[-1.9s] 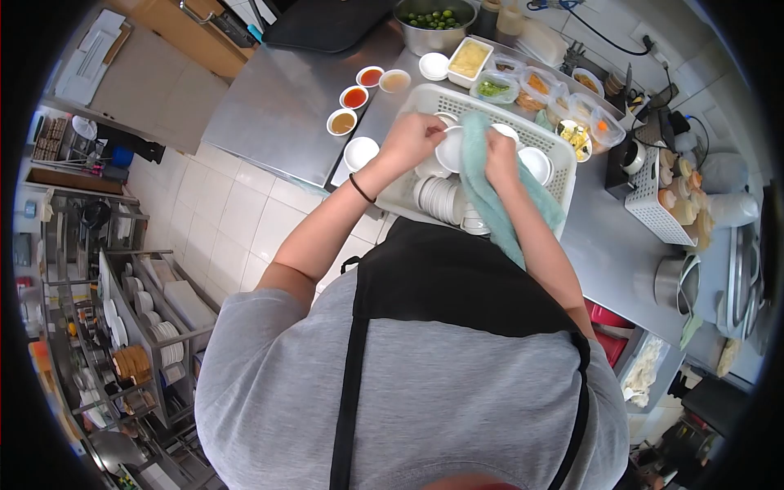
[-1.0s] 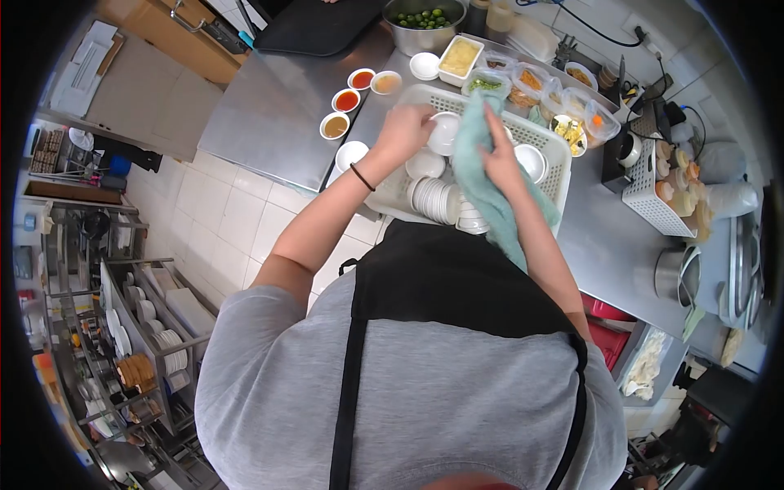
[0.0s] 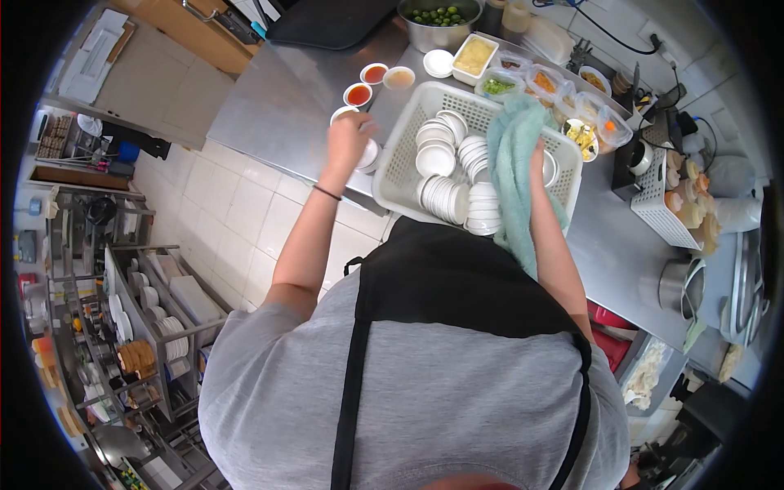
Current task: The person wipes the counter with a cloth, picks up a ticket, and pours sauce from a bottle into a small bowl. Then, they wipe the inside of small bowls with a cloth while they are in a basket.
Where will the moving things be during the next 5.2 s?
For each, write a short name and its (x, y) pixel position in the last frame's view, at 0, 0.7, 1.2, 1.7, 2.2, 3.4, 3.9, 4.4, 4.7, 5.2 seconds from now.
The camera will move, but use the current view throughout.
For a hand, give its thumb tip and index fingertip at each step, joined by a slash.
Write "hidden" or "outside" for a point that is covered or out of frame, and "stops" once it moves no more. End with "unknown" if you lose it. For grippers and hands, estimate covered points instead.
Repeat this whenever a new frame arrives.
light green cloth: (512, 165) (490, 185) (510, 165) (507, 165) (485, 182) (493, 186) (507, 169) (506, 169) (509, 168) (487, 184)
small white bowl: (435, 160) (395, 143) (366, 132) (361, 149) (361, 149) (361, 149) hidden hidden hidden hidden
small white bowl: hidden hidden (437, 160) (441, 158) hidden hidden (404, 124) (356, 146) stops
small white bowl: hidden hidden hidden hidden hidden hidden (436, 156) (436, 156) (442, 141) (397, 141)
left hand: (375, 126)/(373, 121) (465, 129)/(470, 118) (351, 122)/(351, 114) (428, 141)/(429, 136) (458, 134)/(466, 122) (466, 130)/(468, 126) (384, 116)/(383, 108) (419, 138)/(417, 134) (436, 130)/(440, 124) (459, 134)/(462, 124)
right hand: (521, 127)/(513, 120) (490, 133)/(495, 120) (518, 129)/(510, 124) (511, 129)/(510, 115) (490, 136)/(490, 129) (493, 136)/(496, 113) (514, 128)/(504, 134) (513, 123)/(508, 115) (515, 127)/(513, 113) (491, 134)/(490, 131)

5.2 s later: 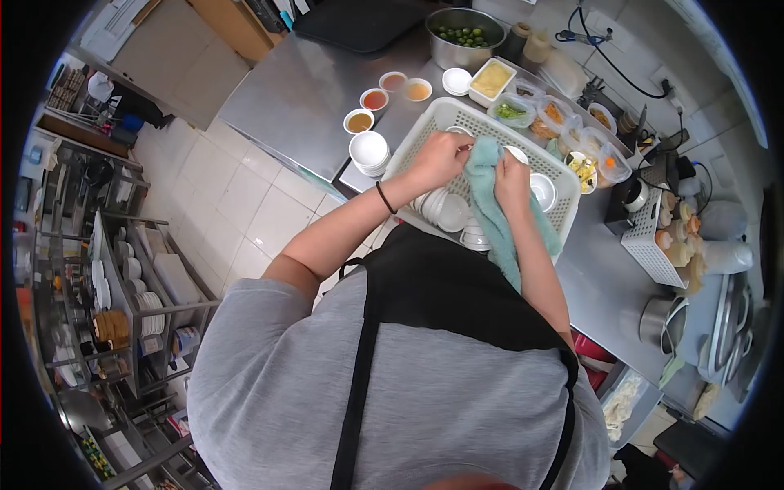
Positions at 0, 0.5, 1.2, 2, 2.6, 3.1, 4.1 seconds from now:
light green cloth: (489, 202) (505, 194) (520, 202) (526, 197) (513, 194) (513, 188) (524, 188)
stack of small white bowls: (369, 153) (369, 153) (376, 136) (420, 51) (432, 62) stops
small white bowl: (409, 149) (369, 145) (370, 134) (418, 50) (432, 59) stops
small white bowl: hidden (441, 165) (441, 165) (441, 165) (441, 165) (447, 167) (387, 117)
left hand: (470, 150)/(475, 141) (353, 127)/(353, 119) (370, 128)/(376, 132) (419, 45)/(418, 51) (429, 45)/(421, 43) (449, 145)/(448, 145) (379, 107)/(379, 105)
right hand: (499, 155)/(498, 152) (523, 149)/(512, 146) (542, 159)/(533, 156) (540, 172)/(535, 170) (539, 162)/(536, 151) (528, 151)/(532, 139) (538, 146)/(536, 138)

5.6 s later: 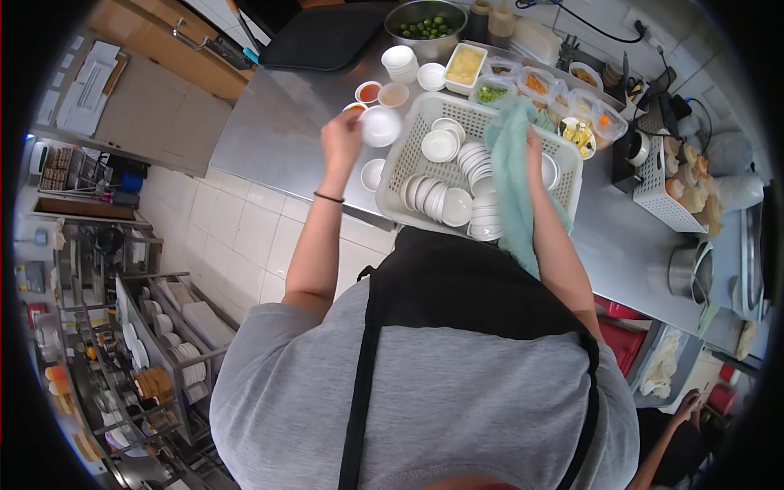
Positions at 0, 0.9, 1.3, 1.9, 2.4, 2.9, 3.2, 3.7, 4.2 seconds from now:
light green cloth: (512, 175) (504, 175) (486, 188) (512, 177) (490, 187) (494, 184) (502, 183) (513, 176) (492, 194)
small white bowl: (380, 126) (376, 159) (374, 174) hidden hidden hidden hidden hidden hidden
small white bowl: (440, 146) (445, 127) (416, 144) (371, 173) (371, 173) (371, 173) hidden hidden hidden
small white bowl: hidden hidden hidden (440, 147) (441, 145) (443, 144) (368, 170) stops
small white bowl: hidden hidden hidden (449, 134) (449, 134) (449, 134) (449, 134) (459, 136) (469, 137)
left hand: (363, 122)/(366, 112) (434, 120)/(435, 112) (459, 140)/(459, 132) (382, 138)/(380, 131) (444, 120)/(446, 112) (422, 134)/(424, 123) (353, 151)/(354, 143) (449, 133)/(453, 129) (462, 136)/(463, 133)
right hand: (510, 125)/(503, 121) (500, 129)/(501, 114) (482, 134)/(487, 132) (511, 127)/(505, 121) (475, 141)/(486, 106) (489, 125)/(491, 127) (506, 127)/(508, 121) (535, 120)/(521, 118) (479, 138)/(489, 115)

